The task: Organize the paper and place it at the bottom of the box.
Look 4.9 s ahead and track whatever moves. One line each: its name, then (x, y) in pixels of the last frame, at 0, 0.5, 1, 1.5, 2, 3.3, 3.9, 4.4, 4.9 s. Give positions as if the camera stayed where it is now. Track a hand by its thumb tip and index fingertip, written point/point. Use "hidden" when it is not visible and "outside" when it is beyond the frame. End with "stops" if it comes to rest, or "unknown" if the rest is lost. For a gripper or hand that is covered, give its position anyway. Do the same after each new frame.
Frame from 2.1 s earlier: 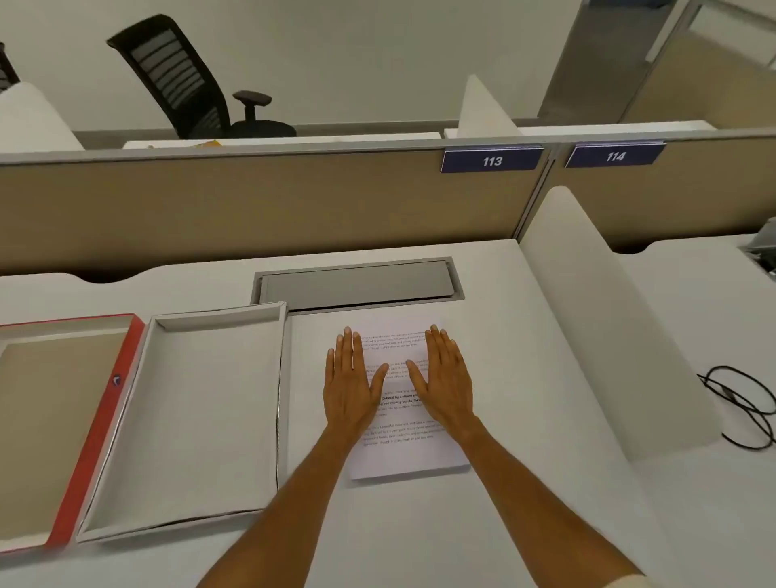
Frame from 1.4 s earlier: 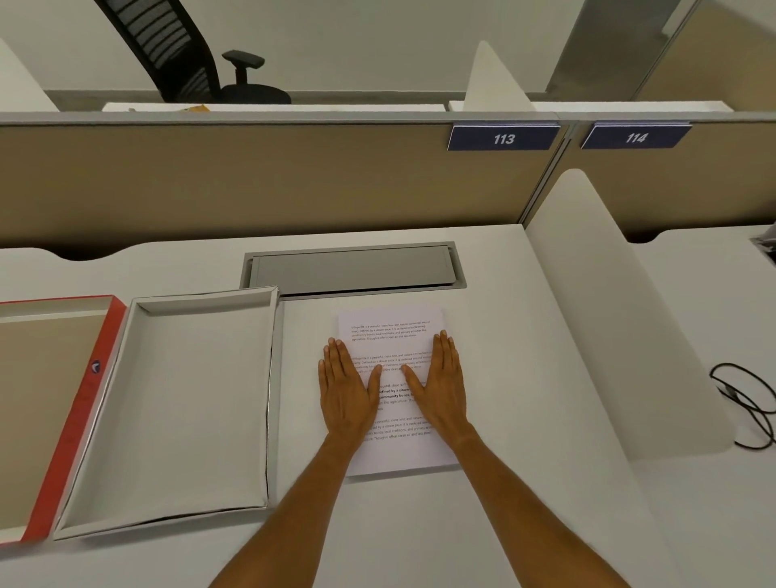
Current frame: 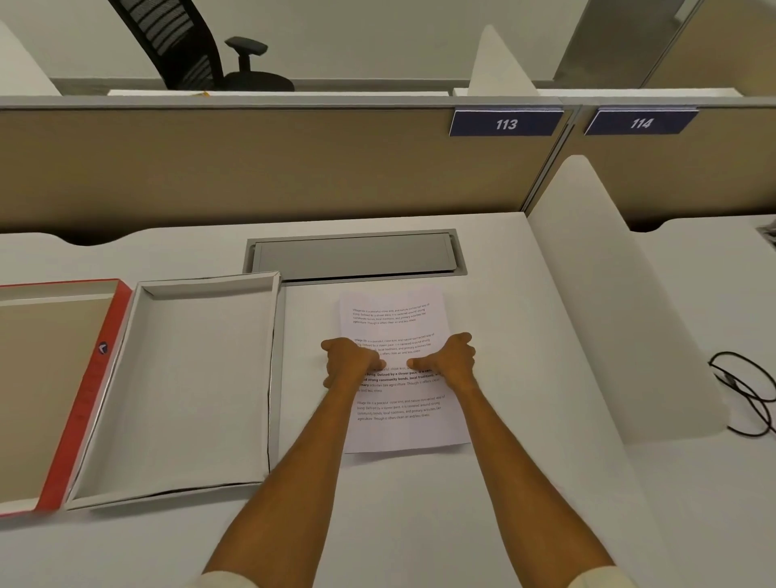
stack of printed white paper: (399, 366) (399, 366) (406, 323) (416, 328) (418, 334) (389, 345) (307, 357) (225, 362) (168, 374)
left hand: (387, 362)/(344, 351) (376, 362)/(358, 357) (373, 329)/(350, 315) (379, 347)/(359, 327) (393, 346)/(353, 315) (367, 328)/(345, 320) (288, 341)/(272, 330) (200, 347)/(188, 338) (151, 359)/(138, 348)
right hand: (408, 361)/(452, 343) (410, 359)/(442, 350) (437, 321)/(463, 310) (443, 337)/(475, 321) (430, 343)/(477, 313) (406, 329)/(443, 320) (329, 339)/(373, 326) (242, 345)/(289, 331) (191, 356)/(236, 342)

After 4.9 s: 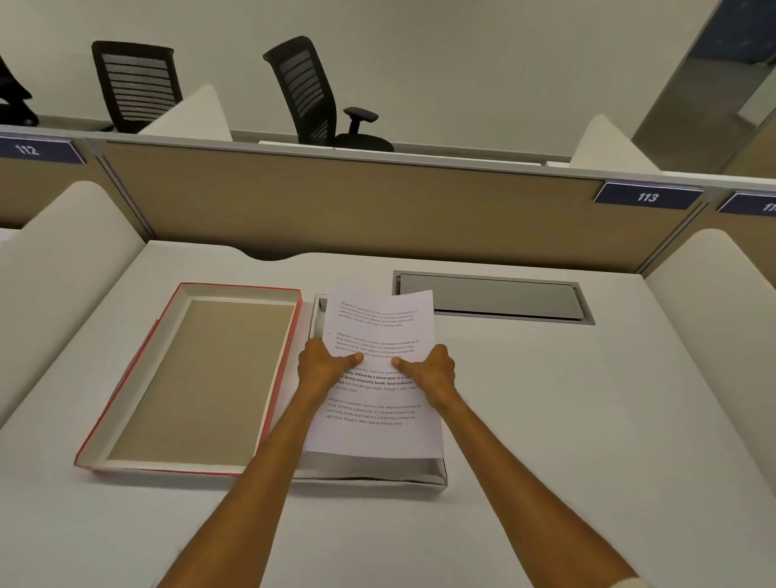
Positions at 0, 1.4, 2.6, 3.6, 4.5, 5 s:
left hand: (363, 357)/(344, 347) (349, 363)/(336, 359) (350, 376)/(326, 363) (354, 377)/(342, 377) (373, 424)/(366, 420) (374, 427)/(367, 422)
right hand: (392, 359)/(419, 354) (404, 375)/(404, 373) (398, 390)/(419, 367) (403, 347)/(418, 333) (381, 328)/(374, 311) (379, 329)/(372, 313)

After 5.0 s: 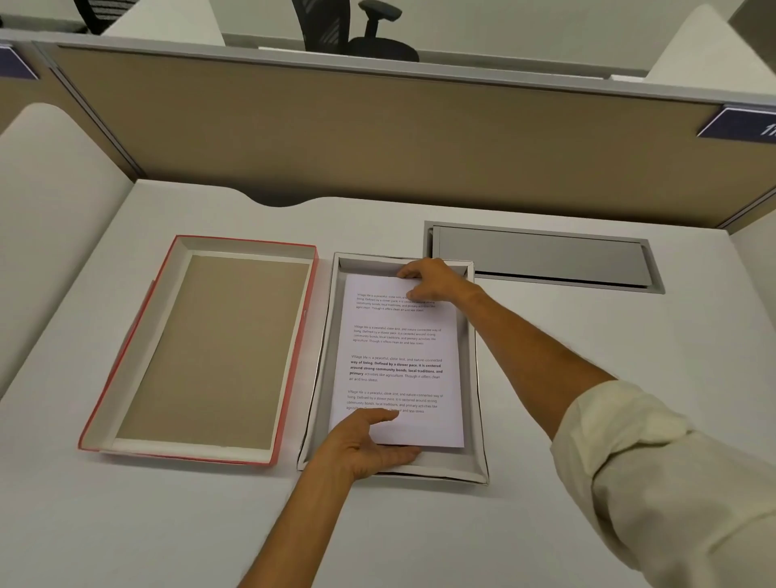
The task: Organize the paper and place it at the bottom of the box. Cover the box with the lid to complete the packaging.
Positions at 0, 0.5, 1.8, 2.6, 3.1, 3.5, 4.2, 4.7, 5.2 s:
red box lid: (212, 347) (212, 347) (188, 347) (207, 347) (232, 343) (247, 323) (389, 355) (400, 366) (399, 365)
left hand: (409, 424)/(398, 413) (368, 413)/(370, 415) (91, 349)/(81, 357) (169, 318)/(116, 312) (176, 291)/(170, 291) (208, 319)/(247, 338) (313, 334)/(303, 307) (333, 343)/(316, 311) (336, 342)/(317, 314)
right hand: (410, 298)/(401, 276) (398, 291)/(390, 261) (286, 409)/(284, 375) (151, 282)/(178, 295) (198, 289)/(217, 274) (290, 279)/(285, 268) (486, 326)/(477, 314) (484, 351)/(492, 335) (479, 350)/(486, 336)

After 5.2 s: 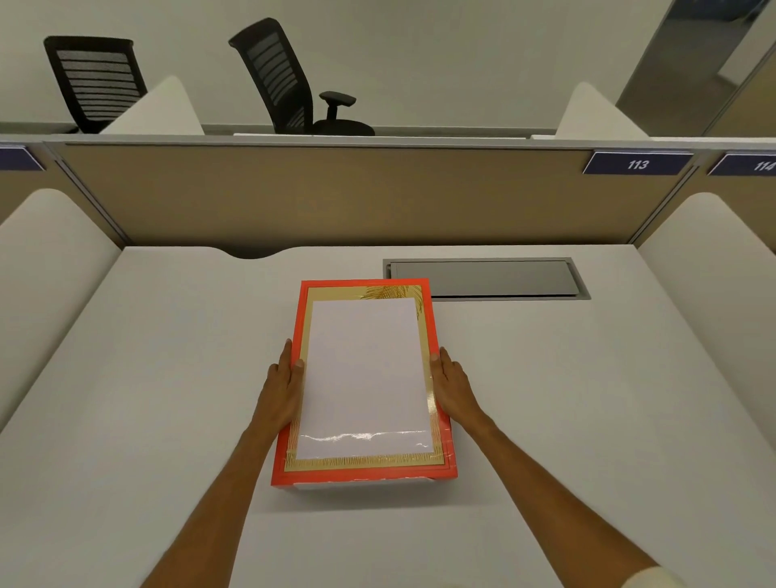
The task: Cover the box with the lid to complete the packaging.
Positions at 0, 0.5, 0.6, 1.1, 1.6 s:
left hand: (306, 359)/(289, 341) (338, 366)/(317, 337) (339, 368)/(317, 339) stops
right hand: (431, 356)/(439, 346) (389, 366)/(416, 331) (387, 370)/(413, 335) stops

